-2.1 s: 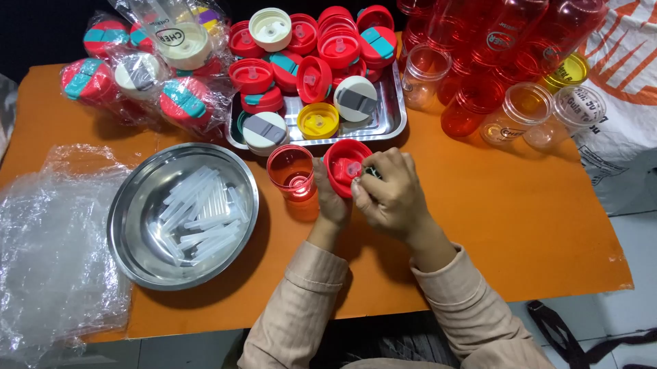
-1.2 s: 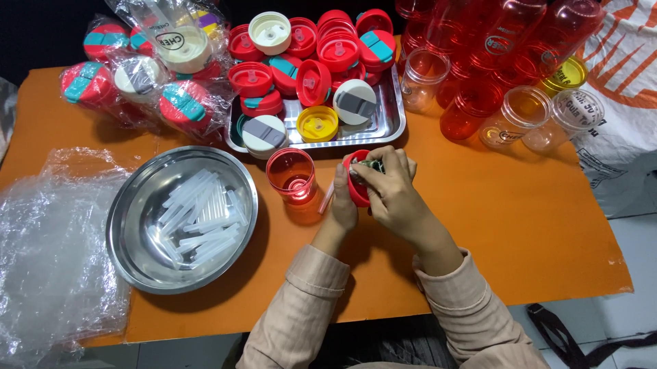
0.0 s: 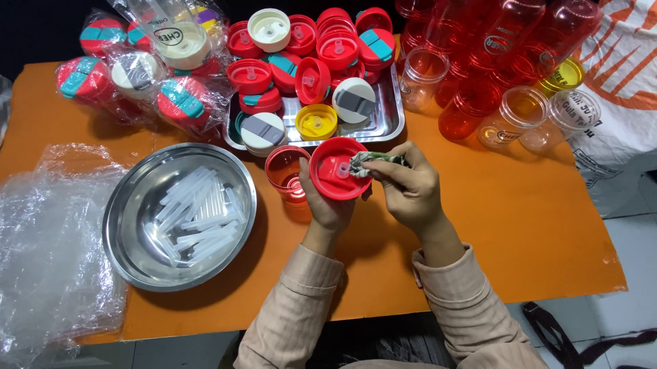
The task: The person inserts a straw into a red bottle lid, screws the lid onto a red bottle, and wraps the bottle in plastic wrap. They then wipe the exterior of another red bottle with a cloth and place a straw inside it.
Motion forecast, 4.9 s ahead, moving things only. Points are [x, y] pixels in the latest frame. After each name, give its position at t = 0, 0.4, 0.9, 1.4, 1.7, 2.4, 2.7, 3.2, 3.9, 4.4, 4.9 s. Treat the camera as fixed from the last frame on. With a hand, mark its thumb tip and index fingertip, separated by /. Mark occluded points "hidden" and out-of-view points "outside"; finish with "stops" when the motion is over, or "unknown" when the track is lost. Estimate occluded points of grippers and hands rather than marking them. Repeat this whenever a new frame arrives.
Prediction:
red lid with teal flip tab: [340, 169] [358, 182] [374, 190] [362, 173] [352, 174] [300, 171] [305, 172] [349, 176] [352, 175] stops
green and white patterned cloth: [374, 162] [383, 159] [386, 152] [349, 191] [362, 193] [380, 197] stops
clear plastic straw: hidden hidden hidden hidden hidden hidden hidden [404, 162] [390, 181] [389, 178] [388, 175]
left hand: [297, 158]/[341, 146] [317, 158]/[361, 164] [348, 150]/[378, 174] [324, 153]/[374, 161] [301, 153]/[348, 160] [274, 159]/[324, 149] [280, 162]/[323, 147] [309, 170]/[343, 147] [316, 166]/[348, 146] [319, 170]/[353, 150] [321, 169]/[353, 150]
right hand: [375, 166]/[364, 166] [386, 162]/[380, 157] [390, 153]/[380, 148] [352, 200]/[341, 197] [366, 193]/[355, 208] [342, 200]/[338, 201] [337, 210]/[339, 207] [391, 162]/[399, 155] [377, 184]/[381, 175] [380, 178]/[377, 177] [379, 175]/[376, 175]

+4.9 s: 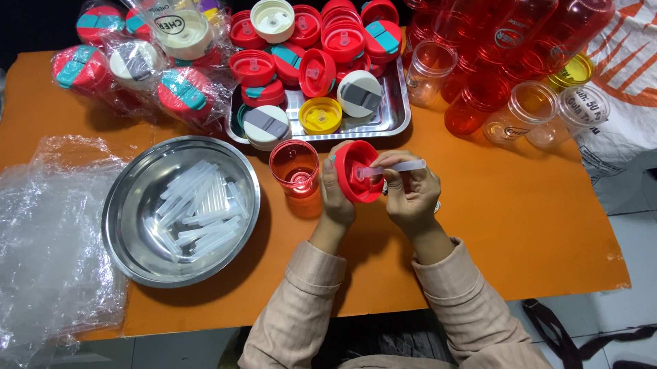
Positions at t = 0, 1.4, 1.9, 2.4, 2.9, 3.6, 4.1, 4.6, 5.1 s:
red lid with teal flip tab: [358, 172] [363, 169] [362, 168] [356, 166] [390, 150] [399, 147] [371, 160] [358, 163] [355, 167]
translucent red bottle: [297, 172] [297, 172] [297, 172] [297, 172] [297, 172] [298, 162] [344, 161] [343, 177] [343, 189]
clear plastic straw: [393, 168] [382, 147] [381, 149] [350, 141] [406, 121] [377, 121] hidden hidden hidden
left hand: [324, 162]/[356, 144] [336, 143]/[378, 160] [336, 148]/[364, 157] [336, 139]/[372, 164] [364, 181]/[382, 200] [331, 166]/[271, 150] [369, 178]/[334, 138] [355, 186]/[339, 139] [365, 196]/[357, 169]
right hand: [384, 169]/[380, 168] [367, 160]/[372, 152] [366, 160]/[369, 154] [396, 148]/[385, 133] [400, 167]/[412, 120] [385, 162]/[433, 128] [347, 182]/[386, 131] [340, 185]/[355, 144] [342, 181]/[346, 151]

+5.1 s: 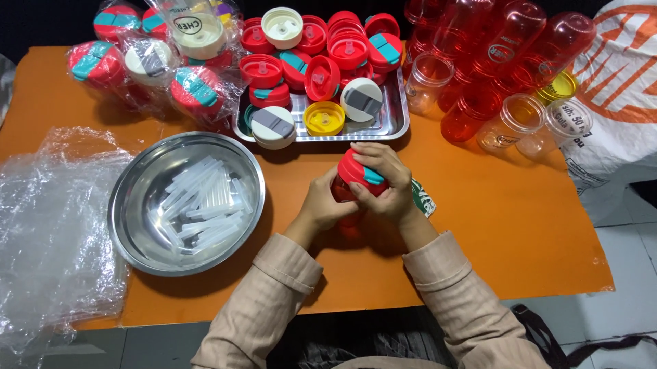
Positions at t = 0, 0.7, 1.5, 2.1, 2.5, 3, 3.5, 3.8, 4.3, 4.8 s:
red lid with teal flip tab: [362, 171] [366, 174] [359, 177] [359, 171] [351, 164] stops
left hand: [367, 202]/[360, 176] [372, 202]/[363, 180] [373, 203]/[346, 165] [369, 205]/[354, 169] [362, 189]/[337, 150] [365, 199]/[339, 155] [352, 251]/[321, 206] [281, 320]/[279, 326] [54, 290]/[13, 290] [41, 300]/[13, 301]
right hand: [348, 185]/[353, 157] [354, 188]/[357, 159] [405, 181]/[372, 141] [357, 202]/[365, 140] [342, 191]/[357, 155] [351, 195]/[356, 164] [355, 203]/[360, 172] [282, 259]/[270, 236] [66, 321]/[38, 312] [89, 281]/[73, 267]

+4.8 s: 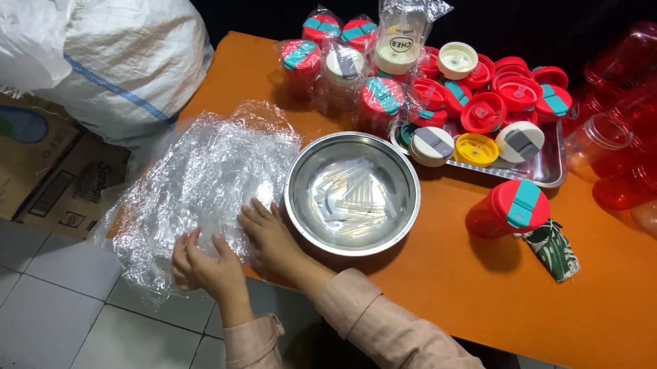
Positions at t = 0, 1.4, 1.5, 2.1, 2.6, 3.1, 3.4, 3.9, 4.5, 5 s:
clear plastic bag: [214, 190] [486, 259] [496, 262] [500, 245] [535, 247] [547, 252] [538, 260] [558, 249] [617, 246] [578, 239]
left hand: [216, 237]/[199, 231] [395, 249]/[397, 236] [402, 249]/[402, 233] [428, 222]/[431, 217] [432, 215]/[449, 223] [429, 206]/[441, 214] [412, 206]/[417, 207] [443, 206]/[427, 198] [612, 314]/[580, 232] [556, 257]/[558, 232]
right hand: [245, 234]/[237, 217] [583, 236]/[567, 239] [600, 240]/[581, 245] [653, 226]/[646, 220] [652, 208]/[633, 225] outside/[656, 231] outside/[638, 244] outside outside outside/[623, 234]

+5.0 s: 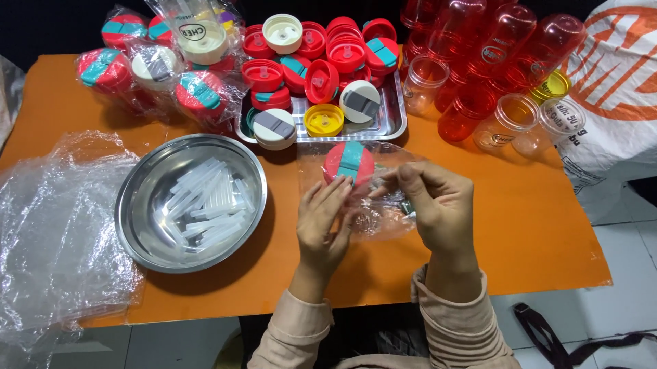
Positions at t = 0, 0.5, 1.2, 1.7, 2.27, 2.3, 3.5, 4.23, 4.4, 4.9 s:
red lid with teal flip tab: [349, 164] [349, 164] [350, 167] [412, 168] [435, 193] [431, 192] [390, 208] [382, 209] [382, 206] [396, 210]
translucent red bottle: [346, 189] [346, 189] [342, 186] [374, 161] [385, 178] [384, 178] [355, 199] [346, 193] [345, 190] [358, 192]
clear plastic bag: [359, 192] [327, 160] [321, 165] [327, 170] [343, 181] [343, 181] [354, 191] [362, 199] [362, 196] [377, 204]
left hand: [363, 211]/[351, 188] [293, 159]/[302, 143] [290, 174]/[302, 155] [301, 179]/[307, 155] [327, 189]/[330, 167] [328, 189]/[332, 167] [341, 199]/[369, 196] [346, 206]/[389, 206] [345, 208]/[394, 207] [313, 207]/[359, 192]
right hand: [398, 164]/[382, 177] [452, 197]/[398, 165] [354, 190]/[348, 157] [381, 187]/[433, 136] [399, 222]/[455, 155] [394, 220]/[448, 155] [366, 236]/[409, 183] [380, 243]/[393, 183] [380, 239]/[395, 185] [375, 246]/[409, 182]

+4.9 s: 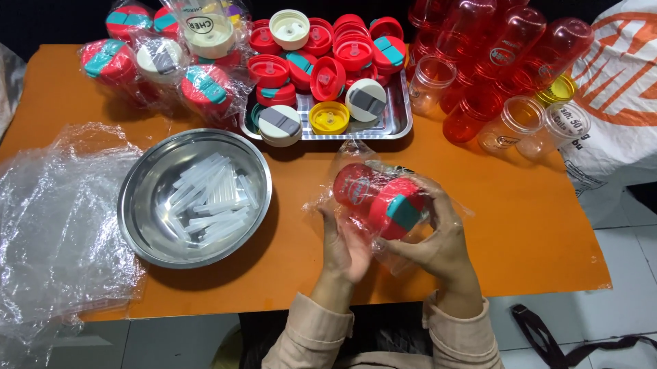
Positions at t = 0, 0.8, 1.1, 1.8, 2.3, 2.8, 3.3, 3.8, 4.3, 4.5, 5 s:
red lid with teal flip tab: [398, 208] [362, 192] [350, 181] [345, 177] [351, 182] [357, 192] stops
translucent red bottle: [360, 190] [352, 204] [341, 204] [342, 201] [349, 209] [351, 214] stops
clear plastic bag: [380, 202] [364, 198] [347, 189] [344, 174] [347, 176] [349, 176] [351, 177] [349, 181] [357, 186] [354, 188] [347, 195]
left hand: [315, 204]/[361, 189] [323, 197]/[374, 188] [317, 207]/[380, 205] [336, 197]/[295, 182] [342, 193]/[345, 173] [315, 139]/[319, 126] [322, 158]/[313, 158] [315, 164]/[317, 162] [323, 198]/[331, 147] [333, 190]/[339, 177] [300, 174]/[315, 188]
right hand: [377, 244]/[413, 180] [348, 223]/[362, 170] [343, 206]/[351, 166] [359, 202]/[360, 177] [347, 206]/[348, 186] [382, 185]/[368, 177] [405, 171]/[412, 142] [410, 161]/[396, 164] [392, 207]/[393, 163] [388, 217]/[377, 172] [405, 177]/[383, 182]

